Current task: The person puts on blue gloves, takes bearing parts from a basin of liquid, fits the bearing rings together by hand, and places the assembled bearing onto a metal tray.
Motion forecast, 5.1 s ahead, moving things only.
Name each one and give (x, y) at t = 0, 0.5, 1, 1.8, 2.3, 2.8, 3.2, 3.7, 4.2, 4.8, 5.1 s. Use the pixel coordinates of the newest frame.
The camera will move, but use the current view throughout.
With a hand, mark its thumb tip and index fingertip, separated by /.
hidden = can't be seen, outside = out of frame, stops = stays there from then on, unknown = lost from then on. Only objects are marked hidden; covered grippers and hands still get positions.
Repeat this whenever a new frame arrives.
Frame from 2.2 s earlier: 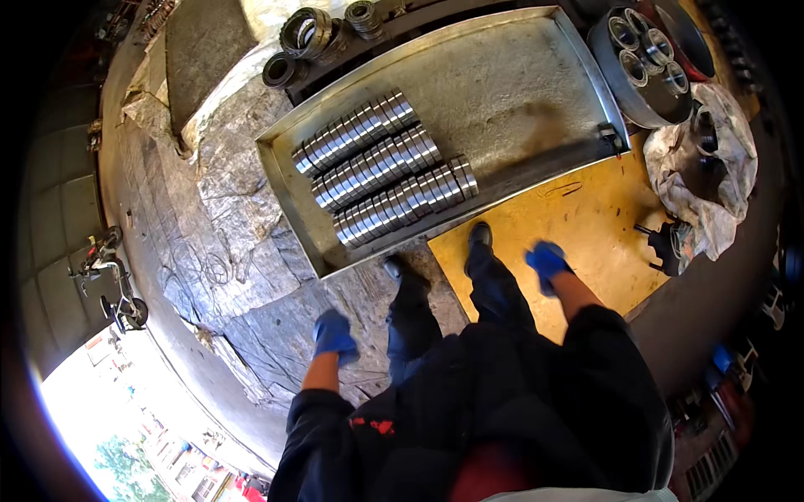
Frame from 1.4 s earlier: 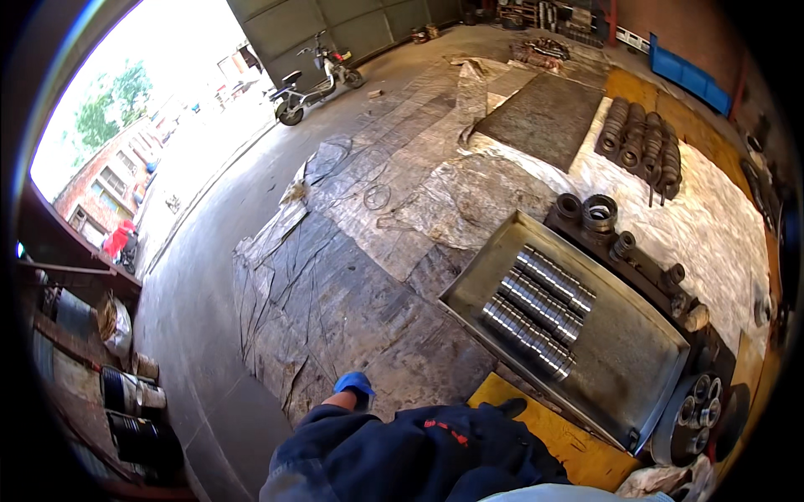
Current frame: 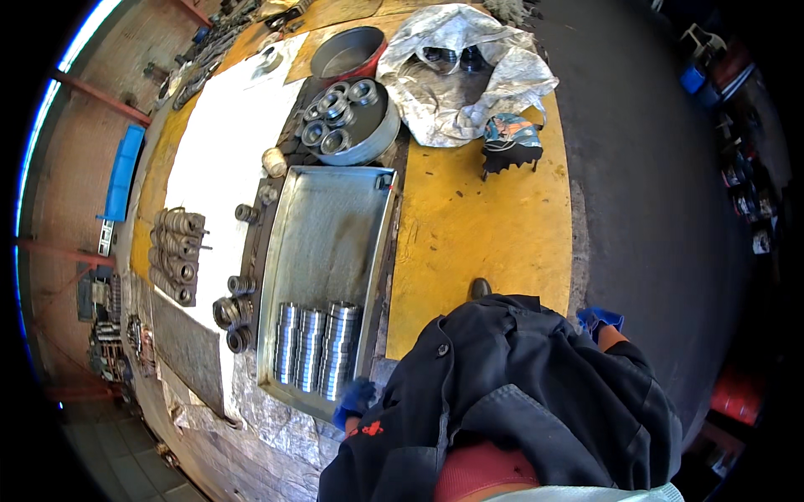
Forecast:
small folding stool with patterned seat: (511, 142) (511, 142) (511, 142) (511, 142) (511, 142) (511, 142) (511, 142) (511, 142) (511, 146) (499, 154) (472, 166)
blue rubber glove: (599, 321) (512, 197) (400, 150) (326, 165) (339, 149) (348, 141) (330, 91) (335, 98) (357, 115) (354, 122) (348, 137)
left hand: (363, 375)/(368, 379) (363, 241)/(364, 243) (348, 143)/(348, 144) (294, 171)/(296, 175) (316, 153)/(327, 157) (327, 146)/(334, 147) (331, 91)/(320, 97) (336, 97)/(333, 105) (333, 128)/(336, 128) (347, 132)/(348, 129) (336, 142)/(337, 138)
right hand: (578, 311)/(583, 320) (468, 179)/(457, 180) (348, 128)/(342, 140) (390, 87)/(391, 99) (432, 74)/(433, 74) (441, 44)/(444, 49) (435, 89)/(439, 94) (467, 104)/(474, 109) (516, 141)/(519, 144) (504, 141)/(505, 143) (485, 131)/(486, 132)

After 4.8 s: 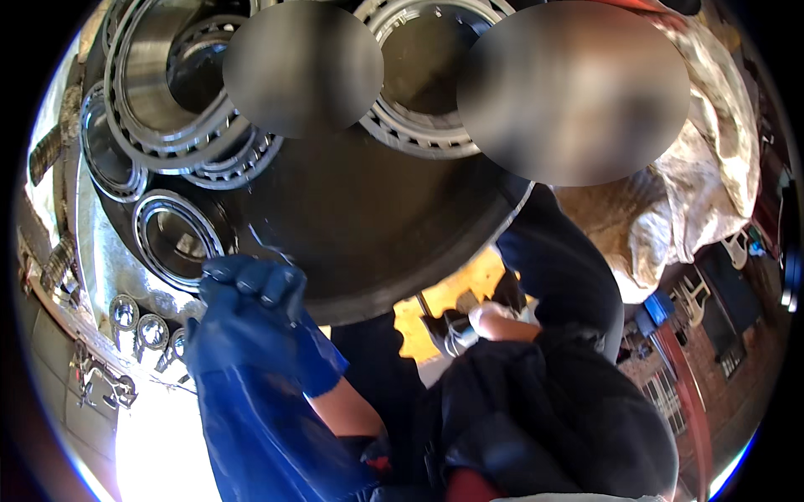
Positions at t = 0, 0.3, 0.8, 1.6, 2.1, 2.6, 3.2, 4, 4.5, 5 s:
small folding stool with patterned seat: (467, 326) (428, 302) hidden hidden hidden hidden hidden hidden hidden hidden
stained white woven sack: (666, 195) (666, 195) (666, 195) (666, 195) (634, 184) (622, 151) (613, 138) (609, 116) (624, 111) (624, 111)
blue rubber glove: (261, 402) (229, 399) (248, 400) (208, 418) (263, 402) (270, 409) (258, 405) (267, 419) (256, 411) (257, 434)
left hand: (212, 293)/(218, 276) (172, 272)/(173, 267) (172, 353)/(174, 345) (198, 413)/(189, 428) (244, 404)/(233, 420) (250, 410)/(239, 424) (235, 404)/(222, 423) (250, 412)/(240, 427) (235, 408)/(226, 424) (246, 451)/(240, 453)
right hand: (488, 328)/(489, 314) (494, 295)/(496, 282) (466, 251)/(470, 241) (658, 272)/(662, 262) (607, 221)/(607, 218) (577, 231)/(571, 231) (582, 221)/(586, 221) (574, 224)/(572, 224) (624, 231)/(615, 237) (619, 451)/(618, 443)

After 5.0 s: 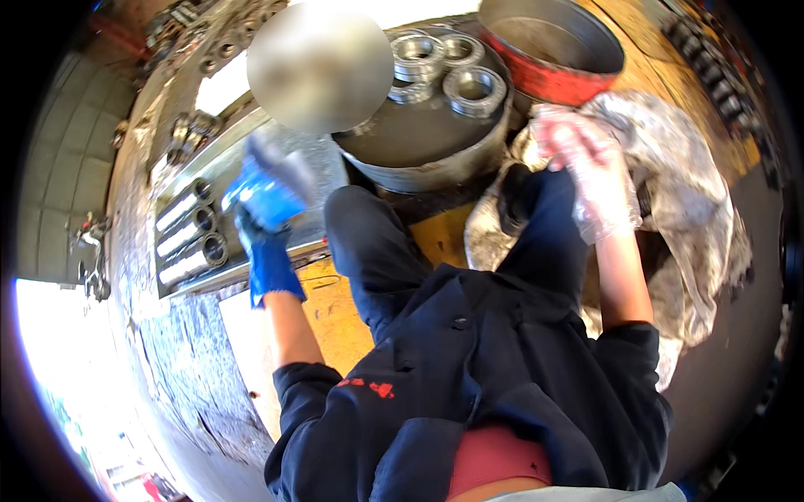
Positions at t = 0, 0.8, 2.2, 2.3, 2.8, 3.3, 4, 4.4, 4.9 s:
paintbrush with red-tipped black handle: (324, 238) (324, 238) (324, 238) (324, 238) (338, 224) (289, 162) (474, 74) (467, 73) (467, 73)
blue rubber glove: (266, 188) (406, 113) (459, 119) (463, 118) (483, 106) (526, 92) (516, 93) (439, 131) (427, 157)
left hand: (245, 186)/(241, 181) (347, 100)/(351, 100) (290, 159)/(287, 164) (287, 212)/(281, 218) (336, 252)/(329, 242) (283, 190)/(282, 190) (467, 85)/(456, 83) (337, 93)/(342, 90) (318, 101)/(328, 96)
right hand: (562, 131)/(547, 119) (442, 124)/(430, 108) (408, 112)/(406, 97) (406, 111)/(402, 97) (435, 94)/(435, 80) (491, 46)/(498, 44) (484, 43)/(491, 43) (402, 126)/(406, 114) (399, 170)/(391, 146)

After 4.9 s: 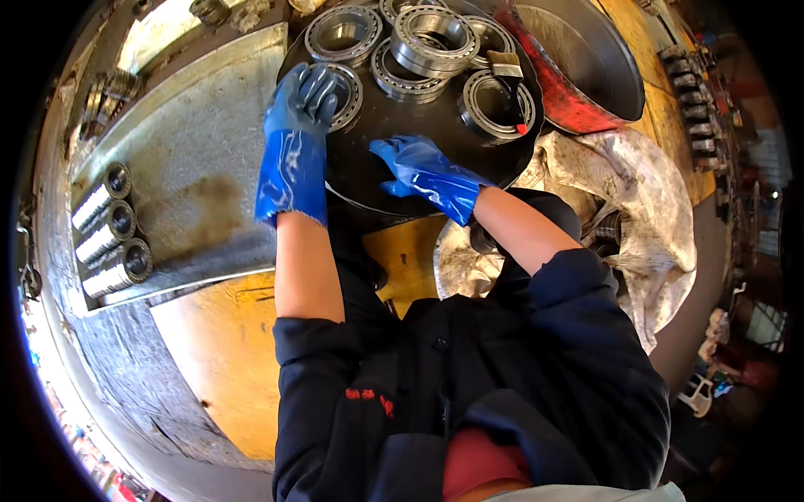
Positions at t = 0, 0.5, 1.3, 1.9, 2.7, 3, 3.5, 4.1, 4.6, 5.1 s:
steel roller bearing: hidden hidden hidden hidden hidden hidden (424, 163) (415, 152) (414, 149) (421, 153)
blue rubber glove: (427, 176) (451, 182) (456, 187) (445, 172) (411, 180) (426, 174) (446, 180) (461, 197) (465, 178) (466, 175)
left hand: (291, 76)/(305, 67) (288, 73)/(305, 64) (290, 77)/(309, 66) (296, 74)/(316, 63) (299, 72)/(317, 65) (312, 67)/(327, 62) (356, 79)/(364, 82) (424, 129)/(416, 135) (432, 146)/(403, 136) (434, 146)/(407, 134)
right hand: (389, 187)/(380, 149) (407, 183)/(386, 172) (413, 193)/(394, 164) (410, 177)/(404, 148) (386, 174)/(393, 174) (401, 171)/(404, 171) (399, 175)/(409, 180) (403, 149)/(402, 154) (418, 185)/(412, 178) (431, 176)/(421, 169)

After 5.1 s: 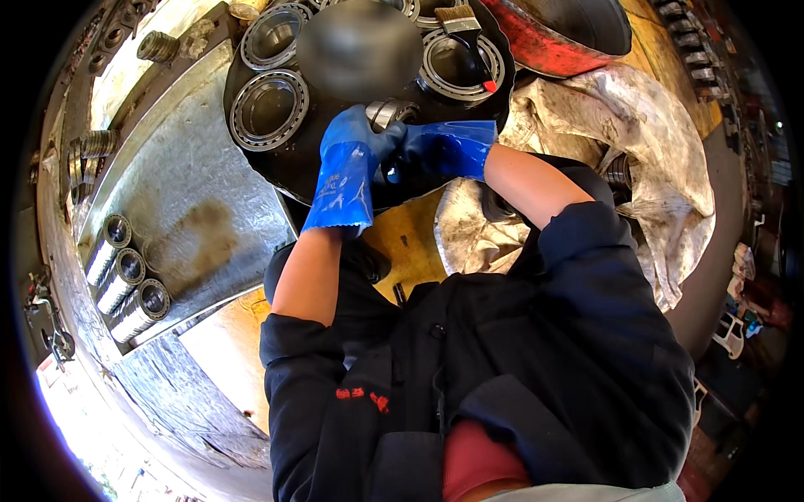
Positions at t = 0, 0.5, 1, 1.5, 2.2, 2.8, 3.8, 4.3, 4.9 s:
steel roller bearing: (392, 136) (391, 139) (395, 139) (401, 137) (400, 136) (409, 130) (398, 134) (418, 126) (399, 135)
blue rubber glove: (446, 148) (434, 160) (448, 146) (454, 141) (451, 150) (452, 153) (446, 144) (471, 142) (450, 147)
left hand: (402, 125)/(373, 118) (394, 124)/(367, 113) (398, 125)/(372, 119) (403, 120)/(375, 116) (403, 119)/(376, 114) (413, 117)/(386, 107) (402, 118)/(370, 114) (414, 115)/(380, 110) (404, 118)/(371, 114)
right hand: (409, 156)/(397, 151) (376, 164)/(368, 158) (401, 179)/(398, 178) (390, 154)/(384, 162) (389, 159)/(385, 159) (414, 162)/(410, 158) (409, 160)/(400, 166) (411, 165)/(406, 165) (403, 162)/(399, 163)

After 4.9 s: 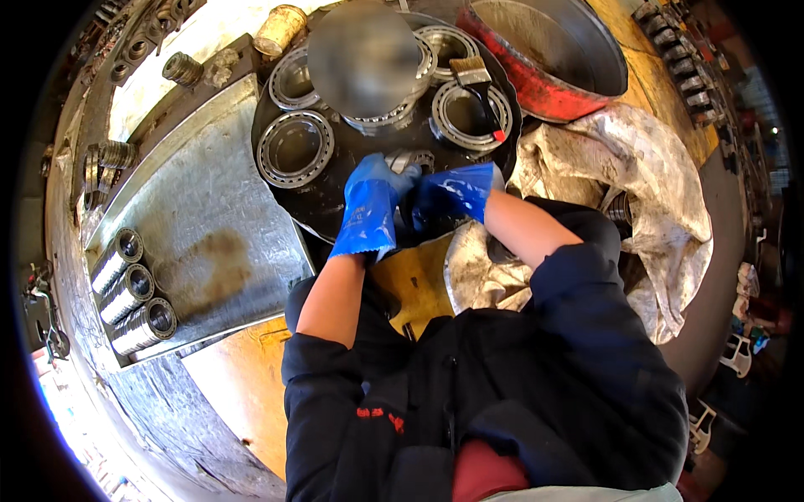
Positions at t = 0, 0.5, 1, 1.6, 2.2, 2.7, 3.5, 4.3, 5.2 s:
steel roller bearing: (408, 183) (403, 186) (400, 183) (408, 193) (408, 190) (414, 191) (409, 190) (413, 182) (424, 192)
blue rubber glove: (455, 195) (449, 195) (448, 195) (461, 201) (476, 192) (477, 186) (461, 185) (456, 206) (452, 159)
left hand: (414, 167)/(383, 163) (412, 169)/(379, 168) (412, 165)/(376, 162) (424, 165)/(402, 169) (423, 182)/(379, 184) (423, 168)/(397, 173) (427, 187)/(389, 174) (405, 200)/(367, 173) (413, 189)/(382, 176)
right hand: (411, 208)/(408, 209) (412, 217)/(406, 213) (402, 208)/(398, 211) (429, 210)/(428, 202) (449, 167)/(450, 173) (446, 172)/(446, 167) (437, 184)/(442, 183) (414, 181)/(438, 166) (412, 167)/(409, 165)

